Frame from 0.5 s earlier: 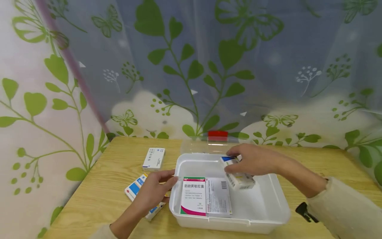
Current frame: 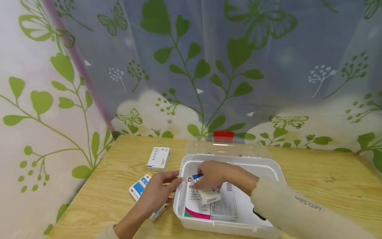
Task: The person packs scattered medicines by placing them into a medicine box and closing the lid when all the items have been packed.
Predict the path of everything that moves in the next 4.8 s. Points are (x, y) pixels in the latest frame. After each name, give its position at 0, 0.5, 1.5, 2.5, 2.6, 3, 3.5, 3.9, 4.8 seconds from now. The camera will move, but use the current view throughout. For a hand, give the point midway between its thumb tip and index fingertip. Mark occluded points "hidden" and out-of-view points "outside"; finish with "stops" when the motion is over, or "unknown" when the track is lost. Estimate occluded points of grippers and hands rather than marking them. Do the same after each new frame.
small white medicine carton with blue and yellow corners: (206, 189) (196, 190) (194, 193) stops
right hand: (197, 181) (190, 180) (227, 164) (280, 169) (280, 172) (279, 178) stops

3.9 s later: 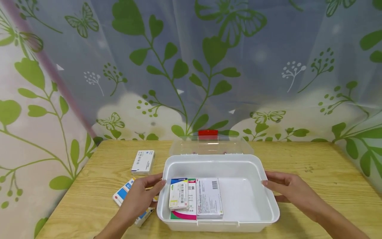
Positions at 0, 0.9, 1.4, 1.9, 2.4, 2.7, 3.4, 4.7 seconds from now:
left hand: (168, 175) (168, 174) (153, 172) (140, 171) (148, 159) (154, 156) (155, 156) (153, 152)

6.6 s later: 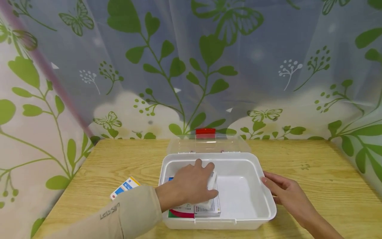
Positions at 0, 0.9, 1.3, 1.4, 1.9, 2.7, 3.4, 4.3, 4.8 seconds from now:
white medicine carton: (206, 189) (201, 190) (198, 191) (198, 191) (191, 190) stops
medicine carton with blue and orange stripes: (127, 191) (127, 191) (127, 191) (127, 191) (127, 191) (127, 191) (124, 203) (126, 201) (126, 199)
left hand: (212, 177) (212, 179) (208, 181) (208, 180) (208, 158) (138, 164) (136, 181) stops

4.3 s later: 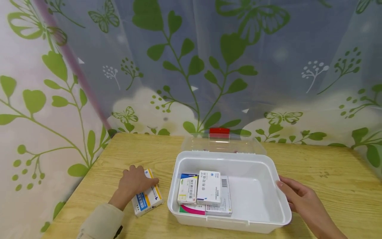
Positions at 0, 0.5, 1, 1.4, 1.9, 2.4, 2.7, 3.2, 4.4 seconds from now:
medicine carton with blue and orange stripes: (145, 193) (144, 191) (143, 159) (171, 145) (225, 172) (249, 190) (245, 191) (251, 199) (247, 201)
left hand: (151, 175) (150, 174) (150, 146) (180, 132) (234, 158) (258, 175) (255, 178) (257, 180) (242, 155)

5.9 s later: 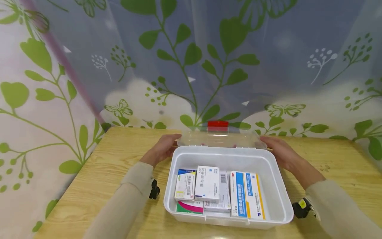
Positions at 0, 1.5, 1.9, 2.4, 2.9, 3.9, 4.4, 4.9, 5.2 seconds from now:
left hand: (184, 136) (178, 115) (176, 122) (171, 135) (169, 152) (187, 190) (205, 229) (207, 216) (208, 210)
right hand: (254, 138) (268, 119) (279, 124) (294, 139) (295, 157) (290, 173) (290, 179) (287, 185) (287, 191)

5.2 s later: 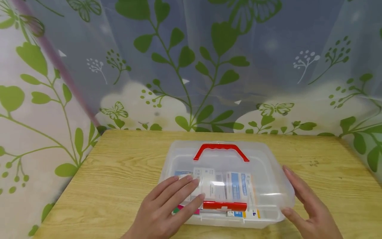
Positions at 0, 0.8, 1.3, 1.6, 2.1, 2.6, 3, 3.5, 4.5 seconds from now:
white plastic first-aid box with clear lid and red handle: (224, 184) (224, 184) (224, 184) (223, 184) (224, 184) (224, 185) (225, 183) (224, 175) (221, 151)
left hand: (203, 203) (201, 198) (204, 199) (205, 199) (207, 217) (198, 212) (183, 202) (185, 189) (189, 158)
right hand: (277, 185) (246, 201) (243, 202) (244, 202) (242, 209) (250, 210) (263, 202) (261, 188) (253, 157)

